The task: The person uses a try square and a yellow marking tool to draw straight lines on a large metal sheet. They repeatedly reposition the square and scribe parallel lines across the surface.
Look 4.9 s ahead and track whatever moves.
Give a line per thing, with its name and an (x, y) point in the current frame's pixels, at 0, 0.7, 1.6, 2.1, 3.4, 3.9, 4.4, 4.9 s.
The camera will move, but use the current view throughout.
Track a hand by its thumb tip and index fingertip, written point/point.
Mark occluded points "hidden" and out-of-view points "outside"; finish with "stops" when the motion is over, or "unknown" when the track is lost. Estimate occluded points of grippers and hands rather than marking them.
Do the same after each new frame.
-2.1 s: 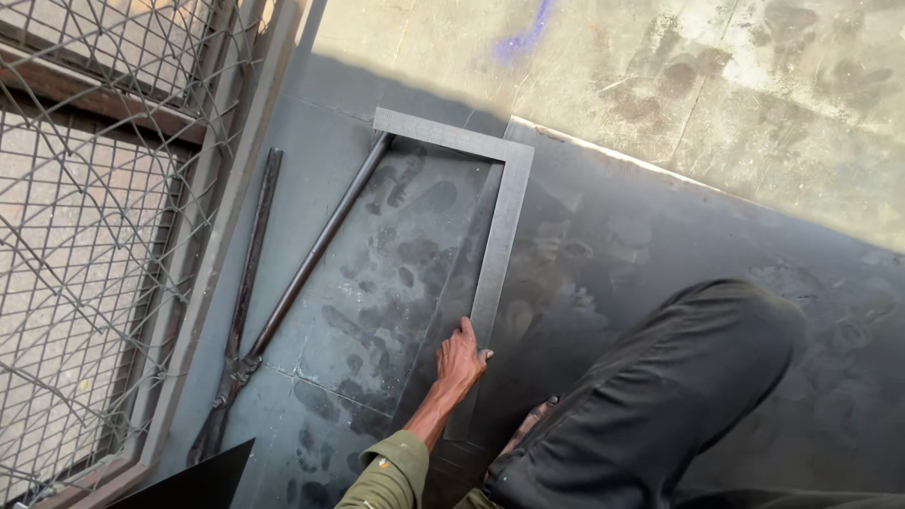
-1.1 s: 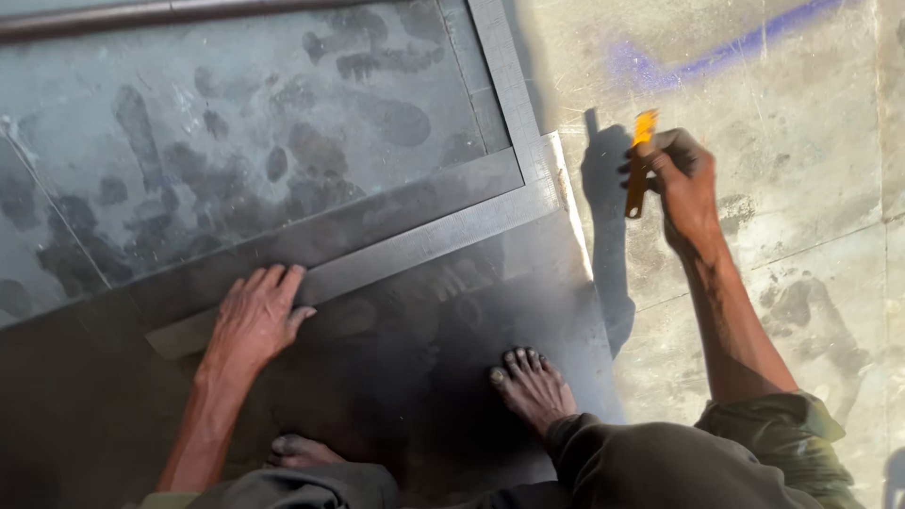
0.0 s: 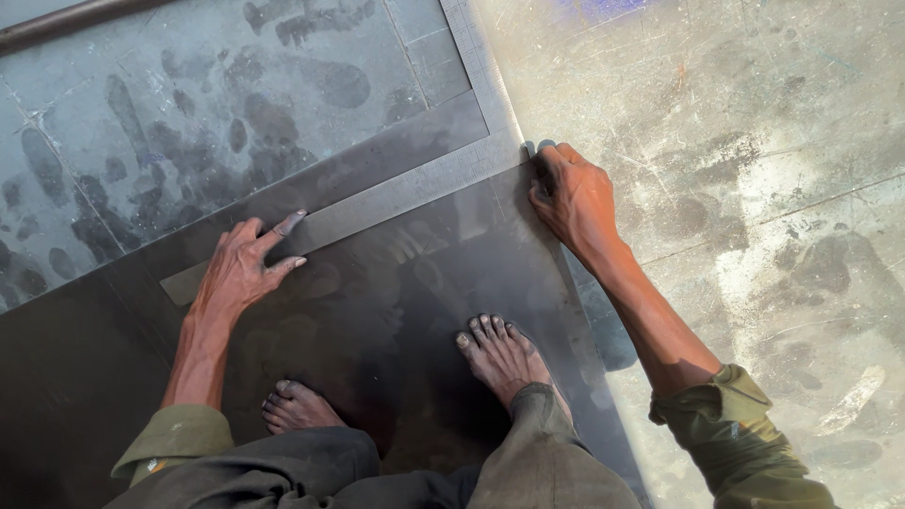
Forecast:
steel L-shaped try square: (407, 192) (407, 186) (409, 187) (405, 188) (410, 190) (423, 176) (405, 188) (394, 197)
yellow marking tool: (539, 170) (636, 177) (651, 186) (570, 180) (573, 173) (578, 187) (549, 176) (556, 149)
right hand: (538, 187)/(550, 179) (631, 172)/(635, 160) (651, 163)/(646, 149) (558, 196)/(564, 172) (568, 182)/(578, 172) (576, 151)/(561, 163) (539, 185)/(547, 171) (540, 162)/(546, 143)

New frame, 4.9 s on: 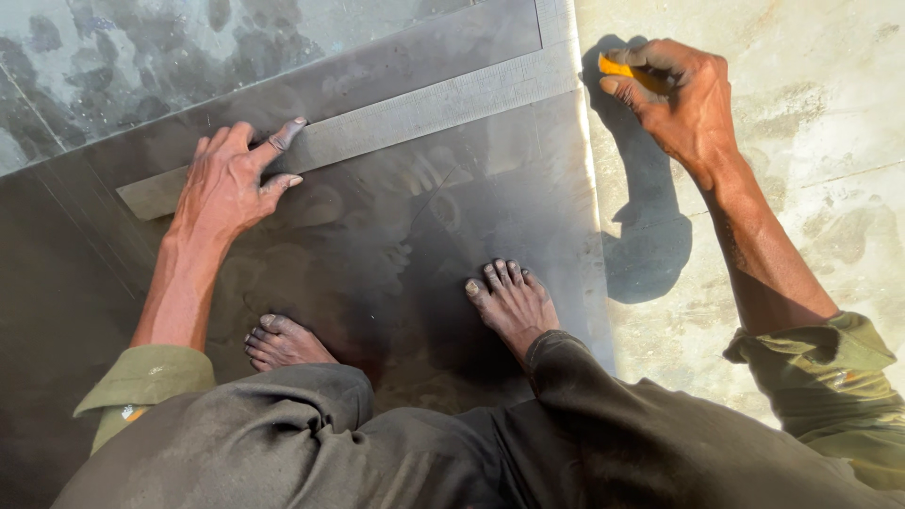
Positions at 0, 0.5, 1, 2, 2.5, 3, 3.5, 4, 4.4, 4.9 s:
yellow marking tool: (632, 73) (614, 48) (618, 102) (621, 36) (614, 105) (603, 106) (605, 105) (599, 162) (589, 110) (583, 111)
right hand: (609, 88)/(620, 65) (611, 61)/(612, 49) (599, 116)/(607, 96) (603, 56)/(618, 22) (601, 117)/(610, 98) (594, 111)/(603, 94) (606, 113)/(607, 98) (587, 175)/(596, 165) (588, 125)/(589, 101) (582, 128)/(577, 104)

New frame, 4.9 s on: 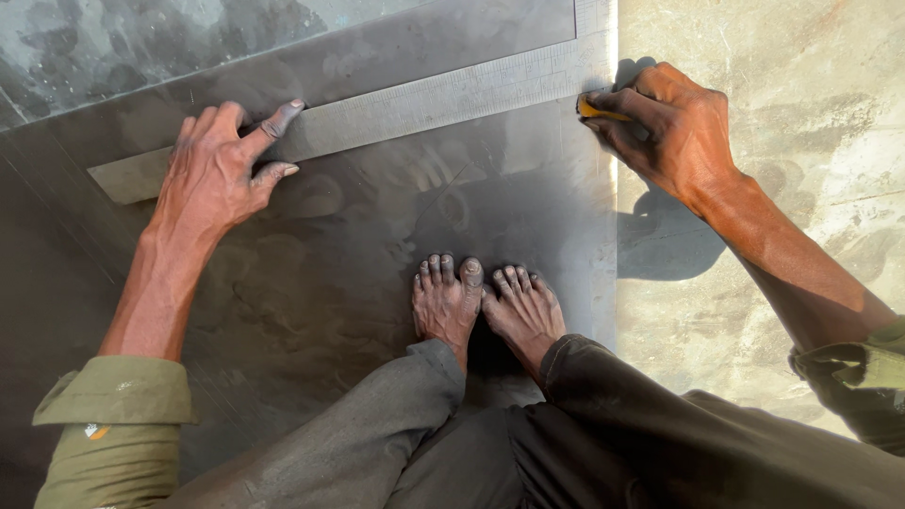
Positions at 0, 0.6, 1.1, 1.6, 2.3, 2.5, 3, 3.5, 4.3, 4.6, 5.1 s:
yellow marking tool: (609, 113) (611, 175) (614, 115) (646, 144) (622, 78) (615, 60) (599, 15) (615, 4) (529, 126) (521, 206) (533, 116)
right hand: (605, 131)/(604, 104) (586, 175)/(588, 162) (606, 135)/(611, 109) (613, 164)/(626, 135) (599, 44)/(593, 36) (598, 43)/(596, 35) (590, 68)/(600, 26) (599, 66)/outside (521, 138)/(528, 121) (505, 185)/(508, 180) (527, 133)/(535, 114)

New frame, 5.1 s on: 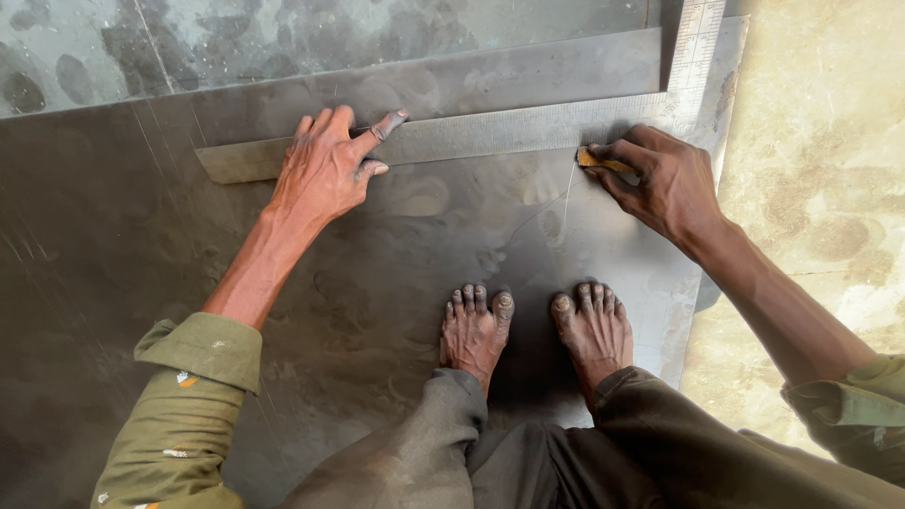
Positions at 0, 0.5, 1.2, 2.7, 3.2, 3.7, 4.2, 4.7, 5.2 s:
steel L-shaped try square: (520, 130) (525, 132) (527, 134) (534, 132) (534, 136) (539, 128) stops
yellow marking tool: (608, 163) (606, 187) (583, 287) (592, 169) (578, 286) (591, 188) (584, 223) (618, 160) (618, 195)
right hand: (601, 177)/(610, 161) (601, 202)/(598, 184) (572, 266)/(570, 257) (591, 183)/(598, 165) (571, 253)/(580, 257) (587, 202)/(588, 186) (582, 231)/(584, 212) (609, 170)/(616, 153) (594, 208)/(597, 191)

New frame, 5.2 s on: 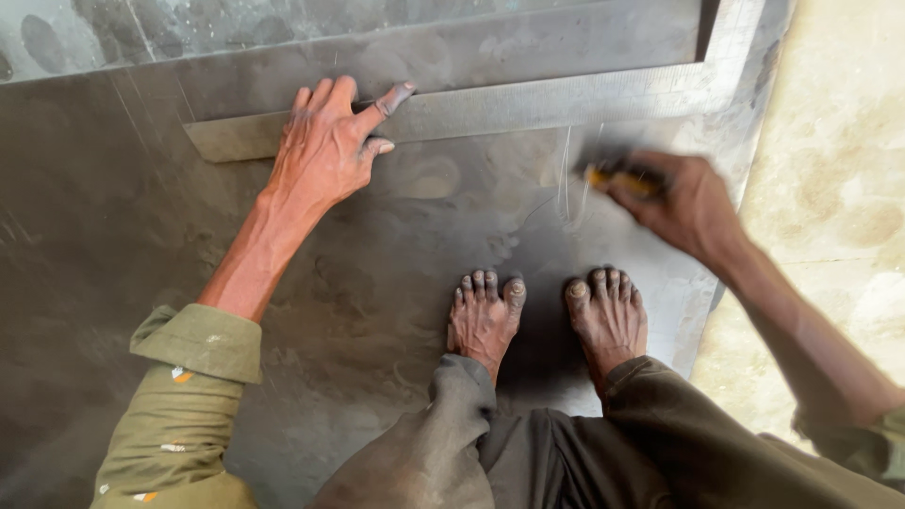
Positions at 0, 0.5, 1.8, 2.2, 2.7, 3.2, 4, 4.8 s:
yellow marking tool: (622, 180) (596, 166) (574, 145) (571, 189) (574, 153) (728, 133) (719, 158) (576, 159)
right hand: (597, 194)/(600, 175) (590, 174)/(595, 157) (565, 152)/(578, 139) (551, 202)/(551, 182) (566, 184)/(578, 177) (709, 148)/(723, 141) (691, 155)/(704, 139) (569, 171)/(576, 152)

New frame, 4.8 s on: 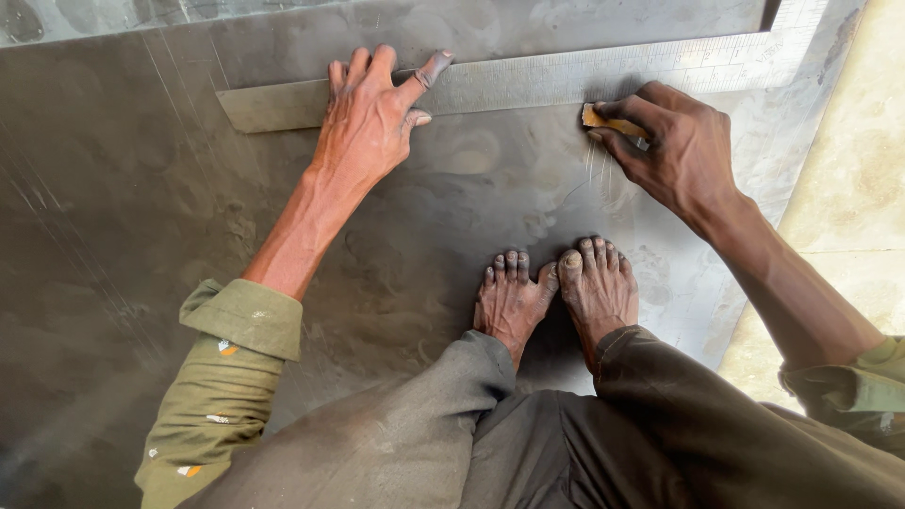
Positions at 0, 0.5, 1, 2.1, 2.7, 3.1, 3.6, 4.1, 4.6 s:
steel L-shaped try square: (587, 78) (604, 73) (611, 74) (496, 86) (491, 90) stops
yellow marking tool: (615, 124) (593, 221) (621, 120) outside (710, 2) (712, 8) (743, 76) (699, 54) (707, 42)
left hand: (421, 114)/(446, 55) (426, 109)/(450, 50) (425, 116)/(454, 56) (401, 122)/(419, 63) stops
right hand: (607, 137)/(615, 116) (595, 190)/(597, 172) (619, 137)/(634, 122) (668, 63)/outside (663, 57)/outside (669, 56)/outside (717, 84)/(744, 49) (670, 77)/(689, 73) (674, 75)/(691, 69)

